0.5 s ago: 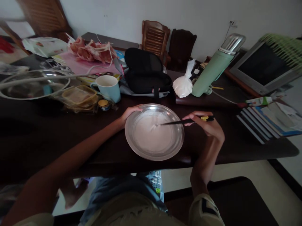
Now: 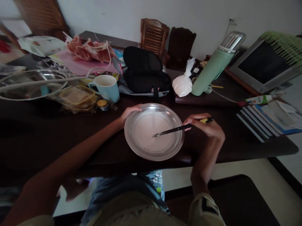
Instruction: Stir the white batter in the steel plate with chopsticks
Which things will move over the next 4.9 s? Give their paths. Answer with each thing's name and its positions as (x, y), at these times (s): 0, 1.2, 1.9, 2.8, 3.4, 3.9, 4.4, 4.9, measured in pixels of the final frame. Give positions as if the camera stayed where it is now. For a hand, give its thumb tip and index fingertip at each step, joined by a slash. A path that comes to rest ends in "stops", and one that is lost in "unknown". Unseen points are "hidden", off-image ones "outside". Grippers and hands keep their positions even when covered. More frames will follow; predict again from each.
pair of black chopsticks: (183, 127) (173, 126) (189, 123) (182, 122) (175, 127) (185, 120) (185, 129) (172, 127)
right hand: (182, 121)/(180, 126) (184, 121)/(179, 124) (187, 119)/(182, 123) (188, 120)/(183, 123) (187, 121)/(182, 126) (187, 117)/(182, 121) (185, 120)/(181, 126) (184, 117)/(183, 123)

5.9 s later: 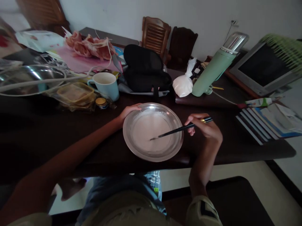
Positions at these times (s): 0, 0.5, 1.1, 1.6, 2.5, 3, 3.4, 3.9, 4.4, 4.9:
pair of black chopsticks: (181, 129) (173, 125) (175, 123) (187, 120) (189, 122) (187, 130) (189, 122) (183, 131) (175, 126) (184, 122)
right hand: (183, 118)/(180, 125) (183, 117)/(181, 123) (186, 116)/(183, 123) (190, 113)/(187, 120) (192, 115)/(189, 122) (190, 118)/(187, 126) (190, 115)/(187, 123) (188, 118)/(186, 126) (187, 118)/(185, 124) (189, 116)/(186, 123)

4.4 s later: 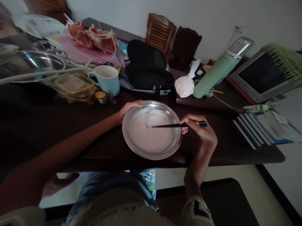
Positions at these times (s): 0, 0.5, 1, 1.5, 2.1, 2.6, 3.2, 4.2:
pair of black chopsticks: (177, 126) (185, 122) (185, 126) (175, 131) (176, 129) (179, 121) (179, 119) (180, 125)
right hand: (189, 118)/(186, 125) (191, 116)/(188, 123) (187, 116)/(185, 123) (184, 120)/(182, 126) (186, 118)/(184, 124) (187, 117)/(184, 122) (185, 116)/(184, 121) (189, 125)/(190, 126)

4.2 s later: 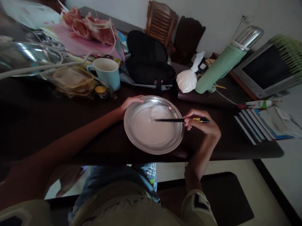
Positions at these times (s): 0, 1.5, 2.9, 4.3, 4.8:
pair of black chopsticks: (181, 120) (184, 117) (192, 124) (195, 118) (177, 123)
right hand: (190, 120)/(192, 121) (192, 115)/(192, 119) (192, 118)/(191, 122) (197, 109)/(193, 116) (188, 117)/(185, 121)

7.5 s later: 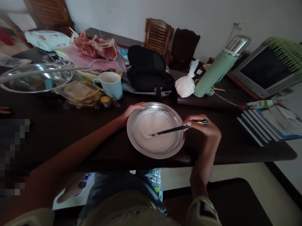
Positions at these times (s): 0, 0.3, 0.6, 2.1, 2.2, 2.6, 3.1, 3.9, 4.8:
pair of black chopsticks: (179, 128) (177, 130) (178, 128) (180, 123) (188, 130) (184, 133) (189, 126) (183, 122) (186, 132)
right hand: (186, 122)/(184, 124) (185, 124)/(183, 126) (186, 122)/(184, 125) (187, 121)/(185, 123) (191, 121)/(190, 125) (190, 127)/(188, 129) (191, 121)/(189, 125) (189, 120)/(187, 122) (191, 126)/(189, 129)

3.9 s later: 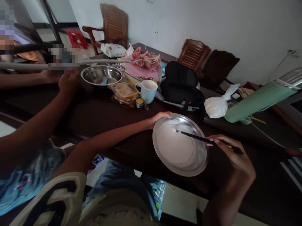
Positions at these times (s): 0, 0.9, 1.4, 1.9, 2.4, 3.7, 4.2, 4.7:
pair of black chopsticks: (208, 141) (210, 153) (219, 145) (204, 141) (212, 149) (206, 142) (212, 151) (217, 140)
right hand: (217, 142)/(213, 143) (219, 149)/(215, 152) (224, 140)/(219, 144) (214, 140)/(209, 142) (219, 139)/(214, 145) (216, 138)/(212, 143) (219, 139)/(217, 147) (224, 134)/(220, 140)

